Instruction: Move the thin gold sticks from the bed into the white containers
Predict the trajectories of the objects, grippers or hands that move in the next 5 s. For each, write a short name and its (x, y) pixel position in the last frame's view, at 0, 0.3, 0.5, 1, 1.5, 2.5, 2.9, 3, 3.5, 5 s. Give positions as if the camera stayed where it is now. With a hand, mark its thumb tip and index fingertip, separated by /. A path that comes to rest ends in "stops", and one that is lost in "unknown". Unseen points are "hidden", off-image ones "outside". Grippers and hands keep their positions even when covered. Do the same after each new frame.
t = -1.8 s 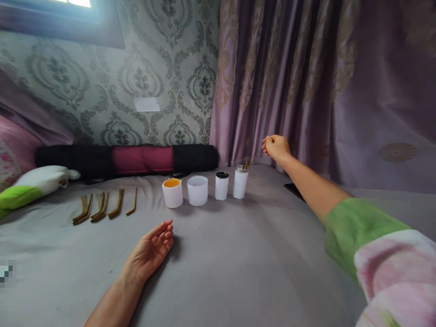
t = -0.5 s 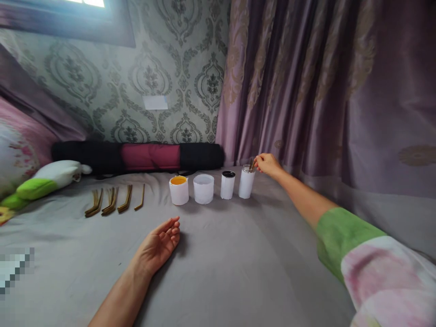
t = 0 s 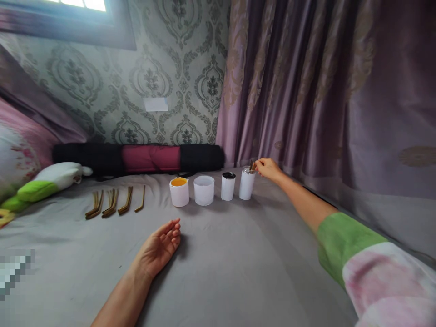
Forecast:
left hand: (176, 225)/(178, 220) (175, 224)/(178, 220) (175, 224)/(178, 220) (173, 222)/(176, 220) (171, 221)/(174, 221) (172, 224)/(175, 221) (174, 223)/(175, 221) (173, 223)/(174, 221) (173, 226)/(174, 221) (148, 206)/(145, 207)

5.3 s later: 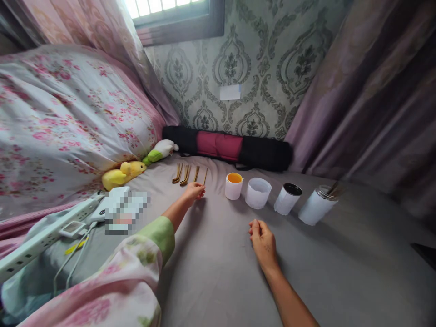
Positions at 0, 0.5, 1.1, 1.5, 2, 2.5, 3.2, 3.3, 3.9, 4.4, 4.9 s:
thin gold stick: hidden hidden hidden hidden hidden hidden hidden hidden (199, 174) (208, 177) (211, 182)

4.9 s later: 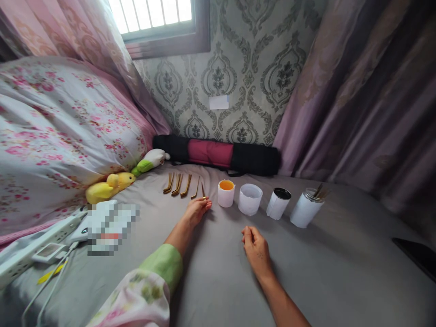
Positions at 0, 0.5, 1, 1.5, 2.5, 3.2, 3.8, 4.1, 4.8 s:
thin gold stick: (203, 191) (207, 199) (208, 203) (221, 202) (247, 205) (255, 216) (256, 221) stops
left hand: (207, 202)/(209, 199) (215, 212)/(215, 208) (217, 221)/(218, 214) (223, 228)/(226, 219) (226, 235)/(234, 226) (228, 240)/(238, 233) (229, 239)/(237, 234) (229, 239)/(235, 234) (228, 233)/(236, 235)

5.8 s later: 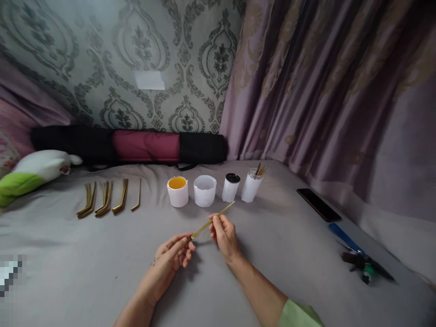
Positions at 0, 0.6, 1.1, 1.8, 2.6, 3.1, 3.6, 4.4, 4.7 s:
thin gold stick: (212, 220) (208, 225) (202, 227) (207, 224) (243, 200) (267, 178) (282, 156) (271, 158) (263, 162)
left hand: (188, 239)/(194, 235) (187, 239)/(191, 235) (185, 238)/(190, 235) (182, 238)/(188, 235) (179, 236)/(183, 231) stops
right hand: (216, 217)/(210, 219) (232, 210)/(223, 211) (237, 208)/(229, 209) (235, 208)/(231, 209) (276, 185)/(271, 187) (303, 163)/(298, 166) (319, 143)/(312, 144) (286, 138)/(282, 141) (269, 144)/(266, 147)

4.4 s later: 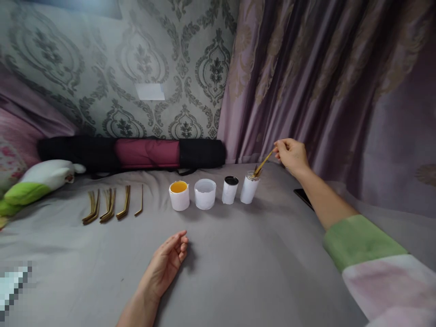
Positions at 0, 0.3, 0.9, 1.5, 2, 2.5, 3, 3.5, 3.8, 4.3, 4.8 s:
thin gold stick: (265, 160) (258, 165) (254, 169) (254, 171) (254, 171) (254, 171) (255, 172) (255, 171) (255, 171) hidden hidden
right hand: (277, 142)/(274, 144) (263, 148)/(260, 150) (255, 156)/(253, 159) (254, 160)/(254, 162) (254, 162)/(254, 163) (254, 163)/(255, 164) (254, 164)/(258, 164) (255, 164)/(258, 164) (256, 164)/(258, 164) (261, 161)/(261, 161) (276, 164)/(275, 164)

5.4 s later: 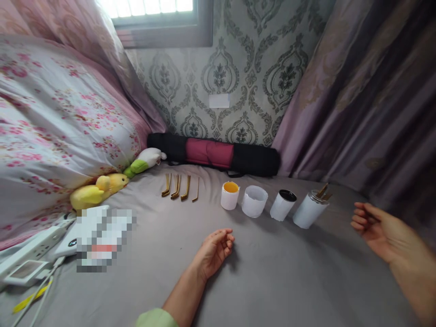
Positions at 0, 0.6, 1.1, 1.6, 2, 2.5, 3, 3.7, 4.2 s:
left hand: (227, 232)/(231, 231) (227, 231)/(230, 232) (227, 232)/(230, 232) (230, 231)/(232, 232) (231, 231)/(232, 232) (218, 215)/(217, 217) (202, 204)/(202, 204) (195, 198)/(197, 196) (197, 198)/(197, 196)
right hand: (361, 208)/(359, 207) (292, 221)/(290, 222) (261, 218)/(258, 222) (260, 222)/(256, 227) (260, 224)/(255, 228) (261, 224)/(255, 230) stops

